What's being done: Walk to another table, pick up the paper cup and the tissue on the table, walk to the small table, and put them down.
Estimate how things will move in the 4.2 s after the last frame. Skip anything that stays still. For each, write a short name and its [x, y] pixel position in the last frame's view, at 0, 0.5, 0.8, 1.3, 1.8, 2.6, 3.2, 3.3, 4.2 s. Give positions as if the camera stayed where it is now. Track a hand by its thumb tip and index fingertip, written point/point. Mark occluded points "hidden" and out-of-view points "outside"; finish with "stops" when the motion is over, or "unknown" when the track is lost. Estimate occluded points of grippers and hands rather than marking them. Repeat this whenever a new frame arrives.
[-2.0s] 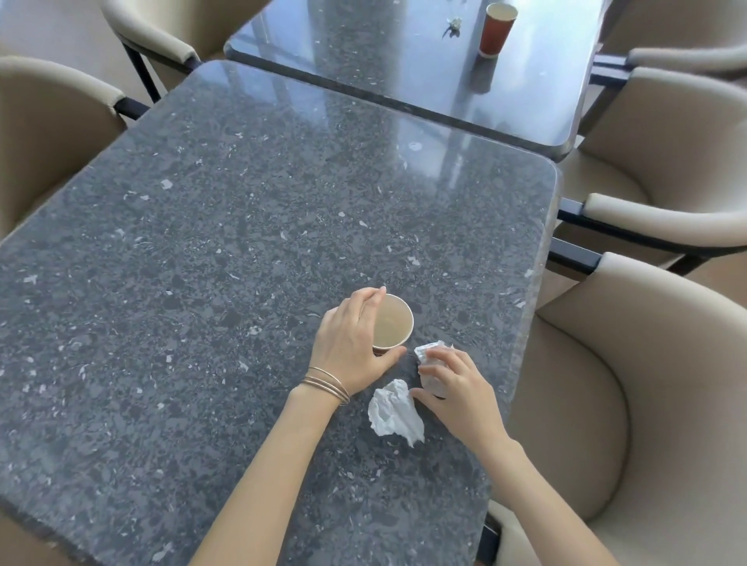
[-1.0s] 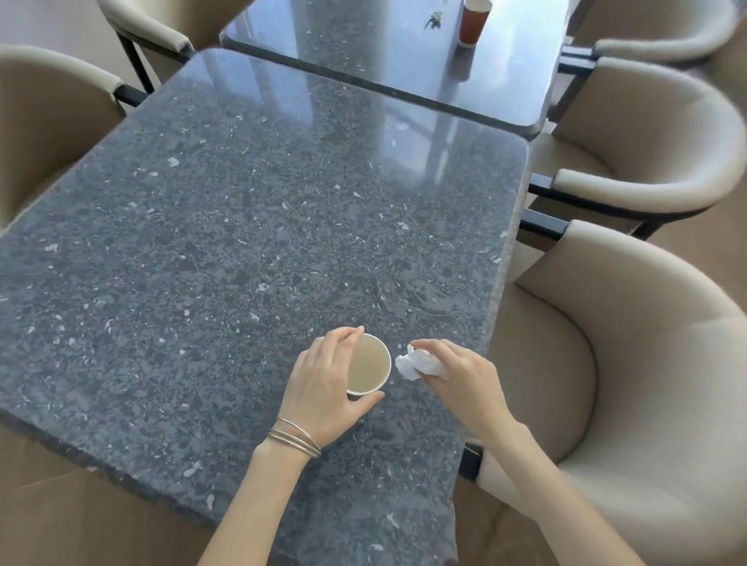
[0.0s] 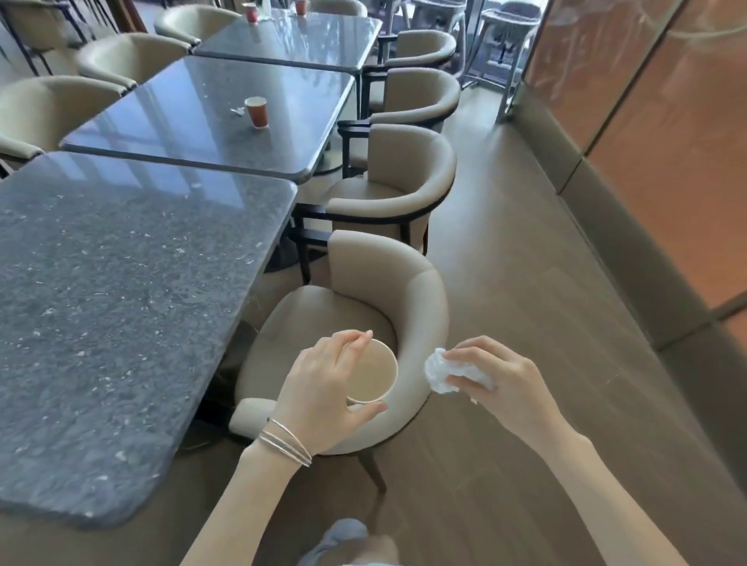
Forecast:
red paper cup: [370, 371] [429, 305] [431, 239] [456, 178] [441, 142] [387, 86] [367, 77] [362, 75] [306, 107]
crumpled white tissue wad: [452, 371] [501, 288] [495, 215] [516, 149] [494, 111] [417, 56] [390, 45] [385, 45] [320, 69]
left hand: [385, 407]/[369, 335] [462, 310]/[433, 268] [462, 237]/[433, 201] [493, 168]/[460, 143] [473, 129]/[443, 110] [410, 71]/[384, 59] [388, 58]/[363, 51] [384, 56]/[358, 49] [322, 88]/[299, 85]
right hand: [450, 378]/[446, 359] [502, 295]/[499, 282] [494, 218]/[492, 207] [517, 155]/[512, 143] [493, 115]/[488, 106] [419, 58]/[411, 53] [391, 48]/[384, 43] [386, 48]/[380, 42] [322, 70]/[314, 66]

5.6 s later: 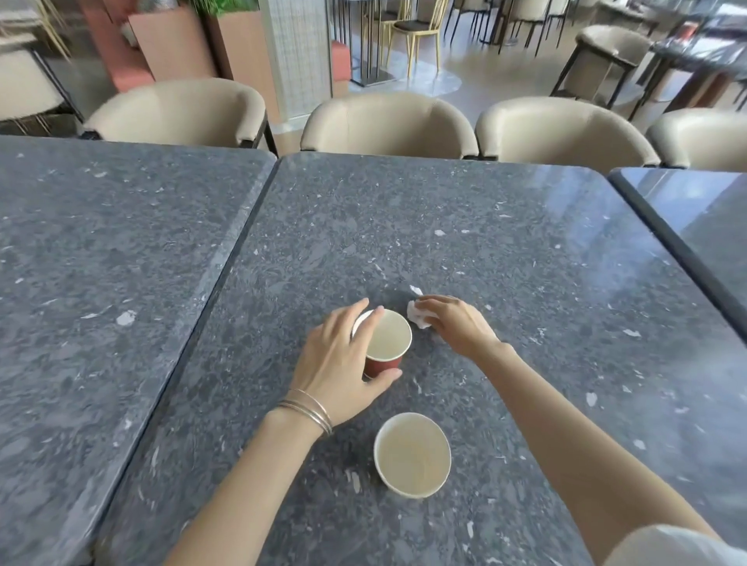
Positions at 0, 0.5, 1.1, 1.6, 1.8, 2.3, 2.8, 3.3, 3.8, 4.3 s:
red paper cup: [412, 455] [412, 455] [412, 455] [412, 455] [412, 455] [412, 504] outside hidden hidden hidden
red paper cup: [385, 342] [393, 356] [399, 354] [425, 458] [416, 463] [414, 501] outside hidden hidden hidden
crumpled white tissue wad: [420, 314] [473, 434] [478, 516] [489, 525] [489, 526] [495, 544] outside hidden hidden hidden
small white tissue scrap: [417, 293] [468, 400] [476, 474] [478, 481] [475, 481] [485, 502] outside hidden hidden hidden
left hand: [398, 369]/[379, 306] [391, 391]/[377, 335] [410, 383]/[398, 309] [454, 526]/[437, 405] [443, 529]/[427, 414] outside/[420, 457] outside unknown
right hand: [431, 318]/[415, 304] [490, 449]/[470, 428] [484, 529]/[475, 509] [485, 535]/[476, 499] [488, 532]/[477, 499] [486, 552]/[485, 527] outside unknown

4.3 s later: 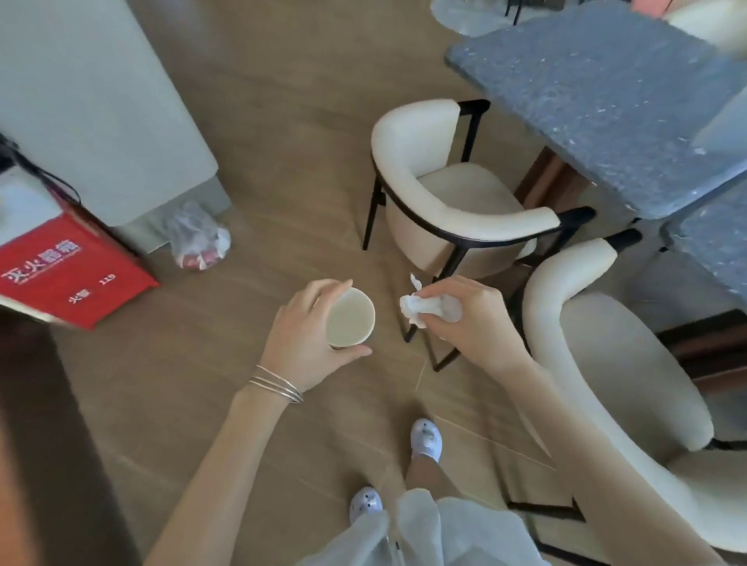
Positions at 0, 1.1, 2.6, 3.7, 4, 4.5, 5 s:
red paper cup: [351, 322] [269, 67] outside outside outside outside outside
red paper cup: [350, 317] [270, 75] outside outside outside outside outside
crumpled white tissue wad: [428, 307] [314, 53] outside outside outside outside outside
small white tissue scrap: [416, 282] [303, 33] outside outside outside outside outside
left hand: [372, 352]/[350, 282] [290, 92]/[266, 58] outside outside outside outside outside
right hand: [422, 317]/[421, 309] [313, 62]/[311, 55] outside outside outside outside outside

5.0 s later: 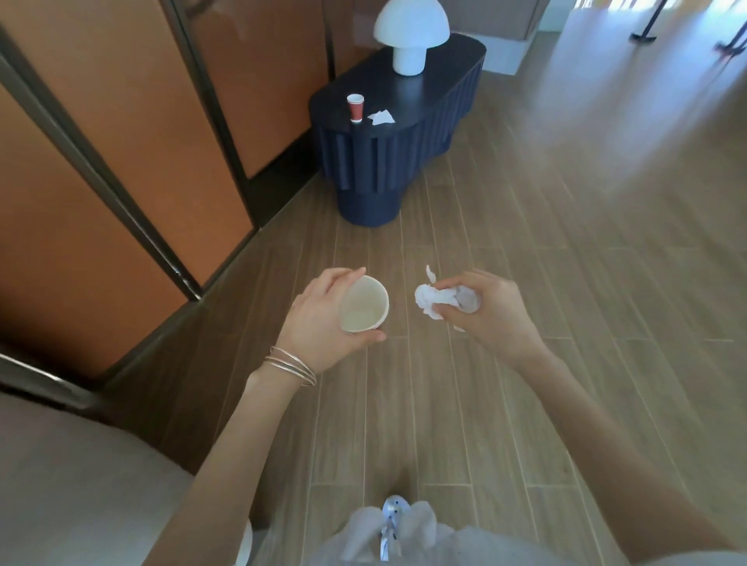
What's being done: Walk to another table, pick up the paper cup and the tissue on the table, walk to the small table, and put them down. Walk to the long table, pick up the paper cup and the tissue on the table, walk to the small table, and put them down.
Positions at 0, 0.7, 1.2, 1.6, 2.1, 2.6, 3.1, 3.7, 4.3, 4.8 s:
red paper cup: [364, 308] [358, 146] [358, 98] [362, 67] [355, 56] [359, 74] [358, 105] stops
red paper cup: [363, 303] [357, 139] [358, 91] [362, 60] [355, 50] [358, 68] [357, 99] stops
crumpled white tissue wad: [444, 300] [406, 132] [397, 90] [394, 63] [387, 59] [384, 79] [381, 115] stops
small white tissue scrap: [431, 274] [396, 106] [391, 69] [388, 43] [381, 40] [379, 61] [376, 99] [372, 78] hidden hidden
left hand: [385, 337]/[363, 269] [370, 151]/[358, 118] [368, 98]/[358, 74] [370, 64]/[361, 45] [361, 53]/[356, 38] [364, 70]/[360, 58] [362, 102]/[360, 90] [360, 75]/[357, 67] [383, 64]/[389, 55] [428, 98]/[445, 97]
right hand: [433, 306]/[434, 292] [400, 132]/[400, 122] [393, 89]/[394, 83] [391, 61]/[390, 55] [383, 56]/[382, 50] [380, 73]/[379, 72] [378, 110]/[377, 108] [382, 80]/[386, 73] [400, 69]/[412, 54] [432, 121]/[452, 115]

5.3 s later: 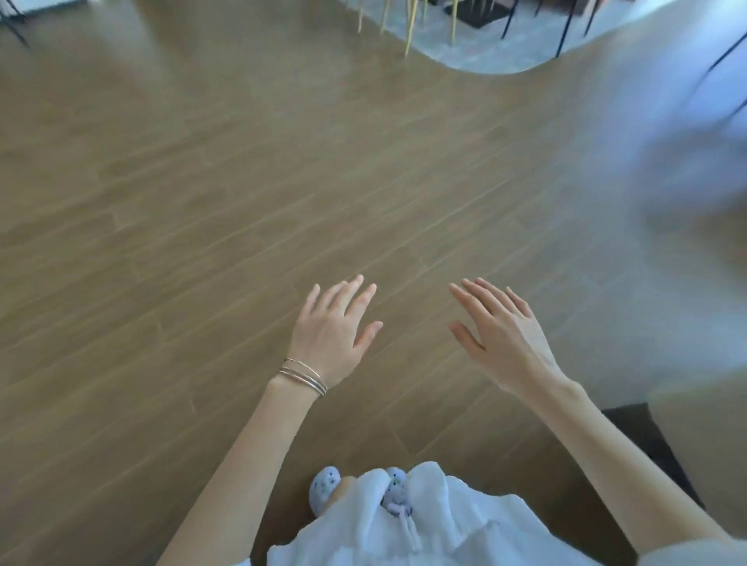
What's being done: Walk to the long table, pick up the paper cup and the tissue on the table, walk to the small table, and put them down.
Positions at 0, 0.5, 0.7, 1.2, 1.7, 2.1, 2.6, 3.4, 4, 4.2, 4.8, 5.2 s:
left hand: [377, 320]/[371, 284] [523, 209]/[530, 180] [565, 168]/[577, 144] [681, 129]/[696, 109] outside outside outside outside outside outside outside outside
right hand: [454, 323]/[455, 284] [581, 239]/[598, 209] [624, 197]/[641, 170] [736, 148]/outside outside outside outside outside outside outside outside outside

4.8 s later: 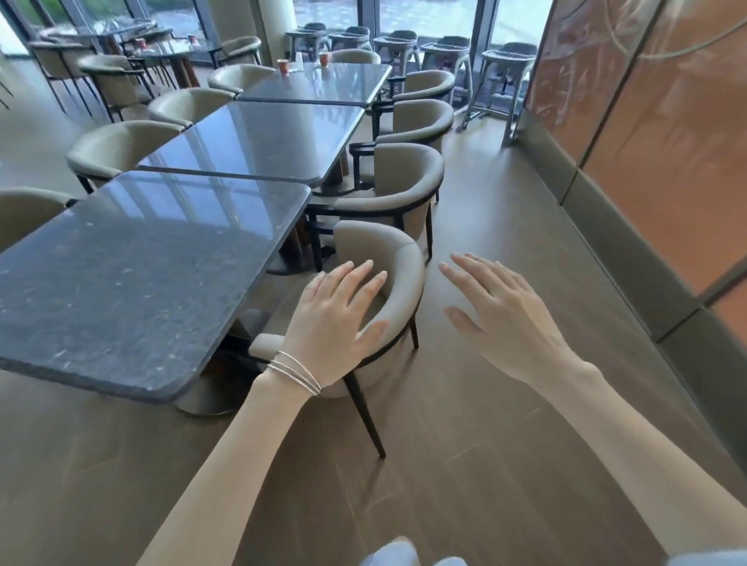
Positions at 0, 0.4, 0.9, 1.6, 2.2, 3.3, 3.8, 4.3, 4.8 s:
left hand: [382, 318]/[378, 273] [431, 189]/[431, 158] [461, 86]/[458, 69] [504, 48]/[501, 28] [495, 24]/[490, 15] outside outside outside [487, 6]/[480, 8]
right hand: [452, 309]/[447, 266] [480, 182]/[480, 153] [493, 92]/[496, 64] [536, 39]/[535, 18] [519, 18]/[519, 2] outside outside outside [492, 12]/[489, 7]

